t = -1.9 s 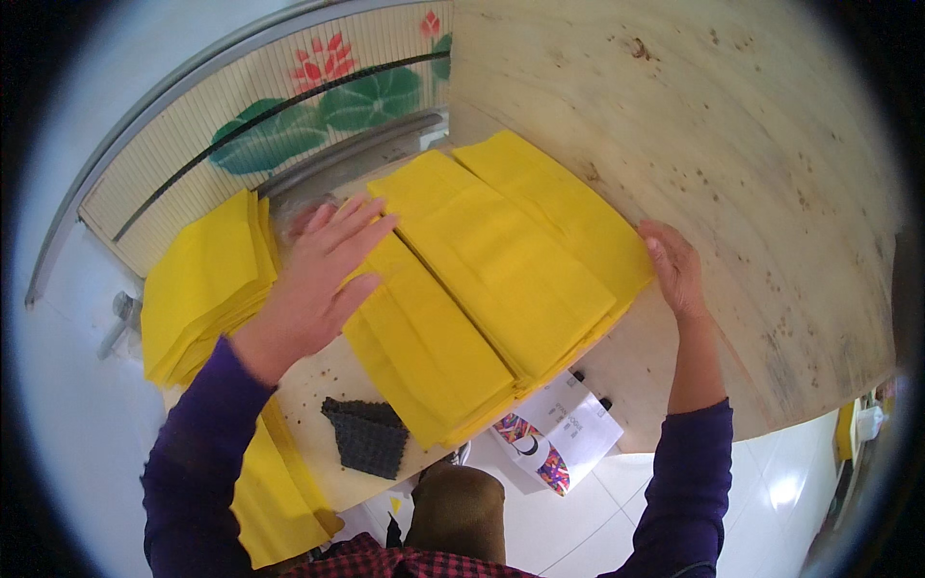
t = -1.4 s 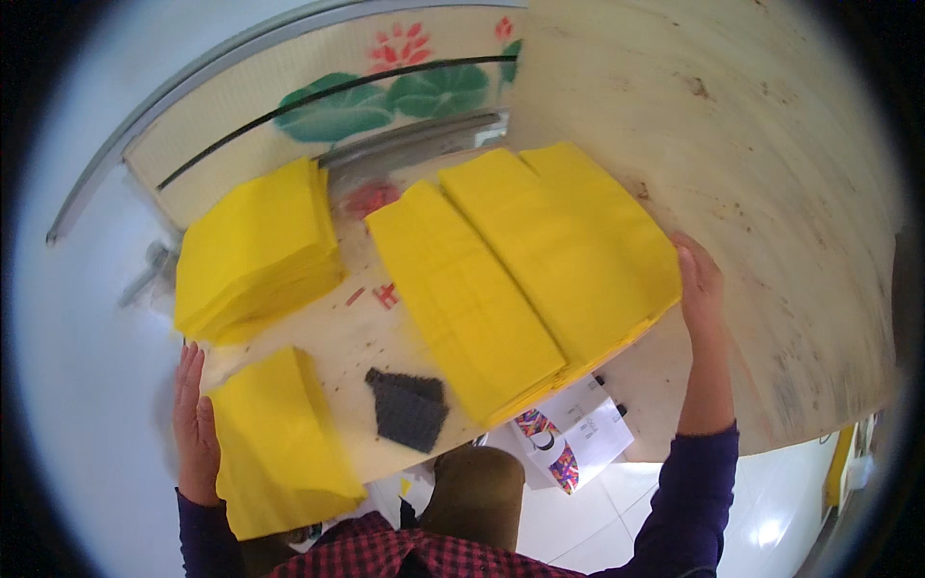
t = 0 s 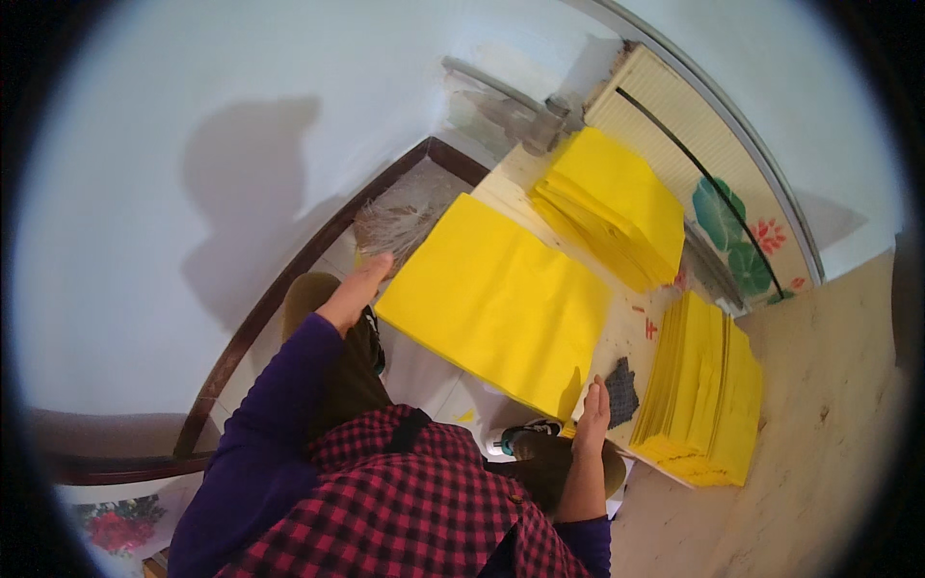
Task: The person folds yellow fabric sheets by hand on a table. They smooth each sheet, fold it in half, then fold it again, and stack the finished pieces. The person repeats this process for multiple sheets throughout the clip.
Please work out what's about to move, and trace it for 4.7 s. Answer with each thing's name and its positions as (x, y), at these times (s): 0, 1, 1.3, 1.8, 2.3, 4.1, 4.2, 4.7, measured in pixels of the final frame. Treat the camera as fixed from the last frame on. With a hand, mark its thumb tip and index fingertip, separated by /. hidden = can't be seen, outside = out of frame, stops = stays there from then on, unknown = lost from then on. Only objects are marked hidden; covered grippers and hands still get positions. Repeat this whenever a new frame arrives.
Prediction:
stack of flat yellow fabric sheets: (494, 306) (511, 301) (508, 303) (505, 301) (502, 301) (504, 302) (505, 301) (524, 310)
left hand: (386, 258)/(393, 260) (430, 292)/(415, 273) (421, 305)/(399, 278) (422, 300)/(418, 291) (416, 301)/(420, 300) (391, 288)/(405, 287) (391, 287)/(405, 287) (408, 284)/(419, 287)
right hand: (593, 386)/(595, 376) (602, 393)/(592, 387) (601, 394)/(592, 387) (601, 393)/(591, 387) (598, 431)/(573, 430) (576, 404)/(566, 392) stops

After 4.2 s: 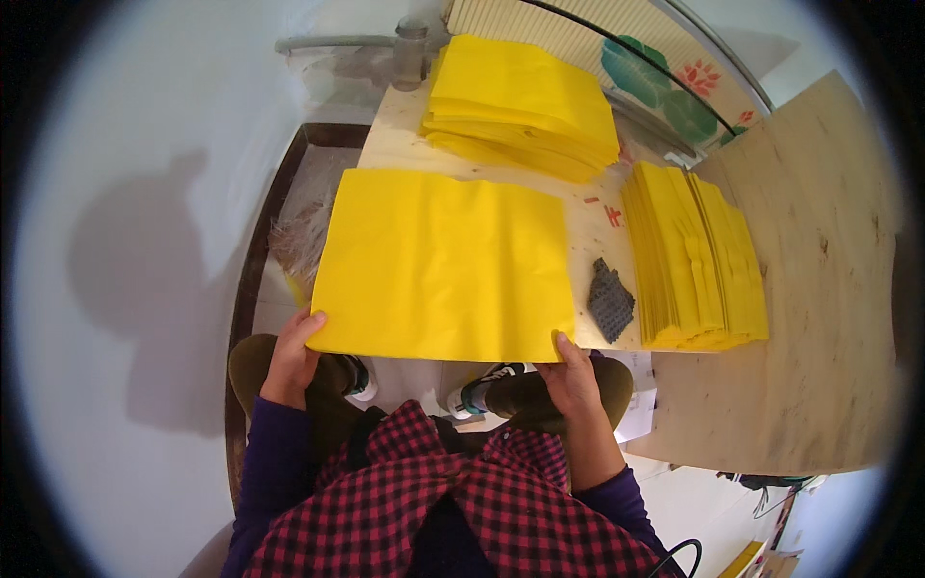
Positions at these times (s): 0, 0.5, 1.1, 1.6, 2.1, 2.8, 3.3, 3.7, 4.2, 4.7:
stack of flat yellow fabric sheets: (444, 266) (471, 265) (490, 261) (477, 259) stops
left hand: (320, 315)/(336, 302) (334, 302)/(349, 295) (328, 293)/(341, 283) (326, 287)/(333, 277) (331, 294)/(341, 278) (334, 294)/(341, 278) (337, 298)/(338, 281) (323, 307)/(330, 287) (312, 315)/(334, 299) (317, 316)/(326, 298)
right hand: (565, 334)/(551, 324) (568, 328)/(556, 320) (582, 341)/(581, 335) (580, 297)/(602, 272) (585, 304)/(597, 281) (588, 296)/(597, 276) (590, 303)/(600, 280) (594, 306)/(605, 282) unknown

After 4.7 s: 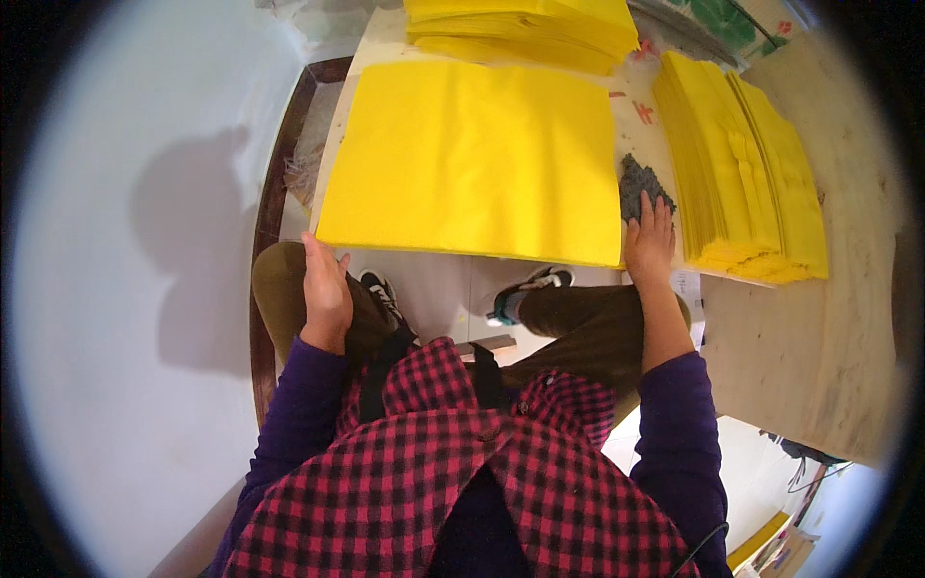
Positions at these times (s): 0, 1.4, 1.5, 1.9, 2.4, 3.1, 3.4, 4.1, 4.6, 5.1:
left hand: (302, 236)/(322, 219) (287, 219)/(299, 197) (284, 216)/(288, 193) (372, 184)/(376, 170) (365, 155)/(373, 144) (376, 127)/(385, 113) (364, 153)/(374, 139) (367, 132)/(379, 118) (366, 127)/(373, 121) (356, 138)/(368, 127)
right hand: (633, 221)/(645, 193) (652, 218)/(667, 197) (650, 216)/(660, 195) (578, 181)/(575, 165) (588, 162)/(587, 147) (583, 129)/(583, 114) (601, 150)/(598, 135) (593, 139)/(593, 126) (593, 142)/(592, 131) (597, 150)/(597, 138)

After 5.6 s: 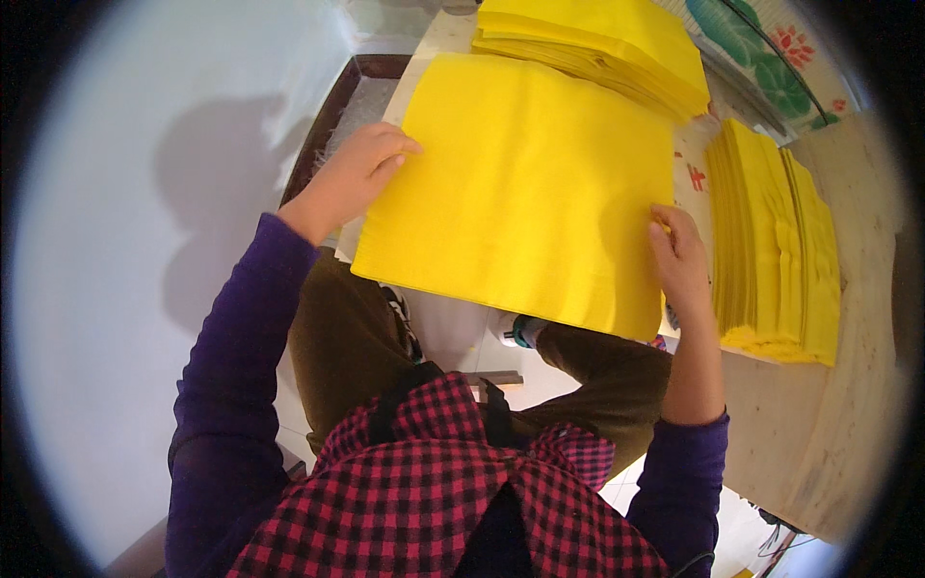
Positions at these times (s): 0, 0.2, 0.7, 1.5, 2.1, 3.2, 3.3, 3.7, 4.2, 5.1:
left hand: (395, 162)/(409, 153) (391, 183)/(407, 174) (396, 179)/(410, 170) (384, 223)/(395, 199) (381, 219)/(392, 207) (378, 223)/(385, 214) stops
right hand: (655, 232)/(657, 213) (648, 253)/(650, 232) (646, 249)/(647, 227) (641, 288)/(645, 265) (646, 279)/(647, 272) (638, 286)/(640, 278) (638, 286)/(639, 277) (635, 291)/(639, 280) (635, 291)/(638, 280) (651, 301)/(657, 289)

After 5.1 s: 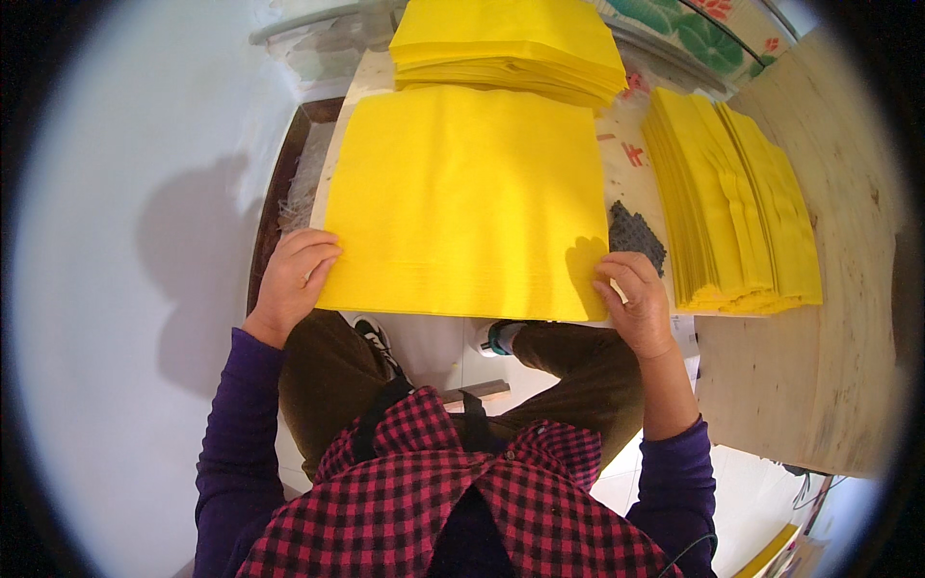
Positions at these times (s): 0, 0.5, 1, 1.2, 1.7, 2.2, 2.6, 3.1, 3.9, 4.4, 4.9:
left hand: (330, 260)/(334, 251) (328, 261)/(333, 252) (329, 262)/(333, 252) (329, 261)/(333, 252) (327, 264)/(332, 253) (327, 266)/(331, 257) (314, 265)/(317, 250) (508, 236)/(528, 224) (561, 282)/(573, 250) (563, 292)/(576, 252) (564, 304)/(579, 252)
right hand: (601, 282)/(603, 269) (598, 283)/(598, 272) (599, 281)/(601, 272) (598, 284)/(599, 274) (598, 284)/(598, 276) (600, 284)/(601, 277) (622, 288)/(622, 279) (629, 276)/(640, 256) (636, 276)/(642, 262) (581, 312)/(602, 272) (586, 304)/(600, 264)

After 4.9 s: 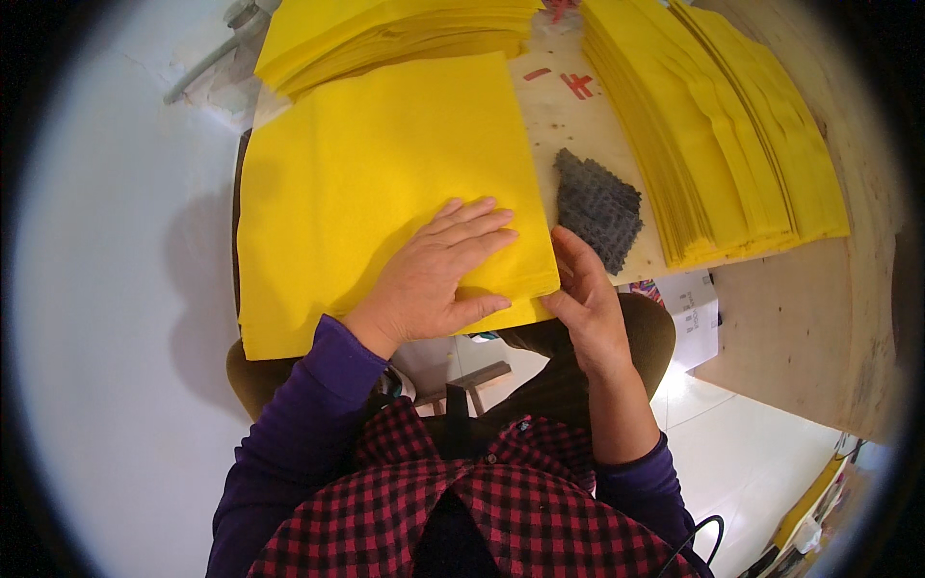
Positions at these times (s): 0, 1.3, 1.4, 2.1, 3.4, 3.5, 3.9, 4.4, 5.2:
left hand: (504, 302)/(510, 234) (490, 291)/(508, 240) (491, 291)/(508, 239) (485, 273)/(506, 227) (477, 284)/(505, 233) (476, 282)/(505, 230) (477, 280)/(507, 226) (475, 281)/(503, 229) (493, 303)/(506, 243)
right hand: (539, 292)/(556, 233) (534, 258)/(535, 234) (532, 255)/(533, 233) (548, 299)/(551, 274) (584, 225)/(589, 208) (592, 232)/(597, 213) (598, 227)/(597, 214) (539, 298)/(541, 278) (531, 257)/(537, 251)

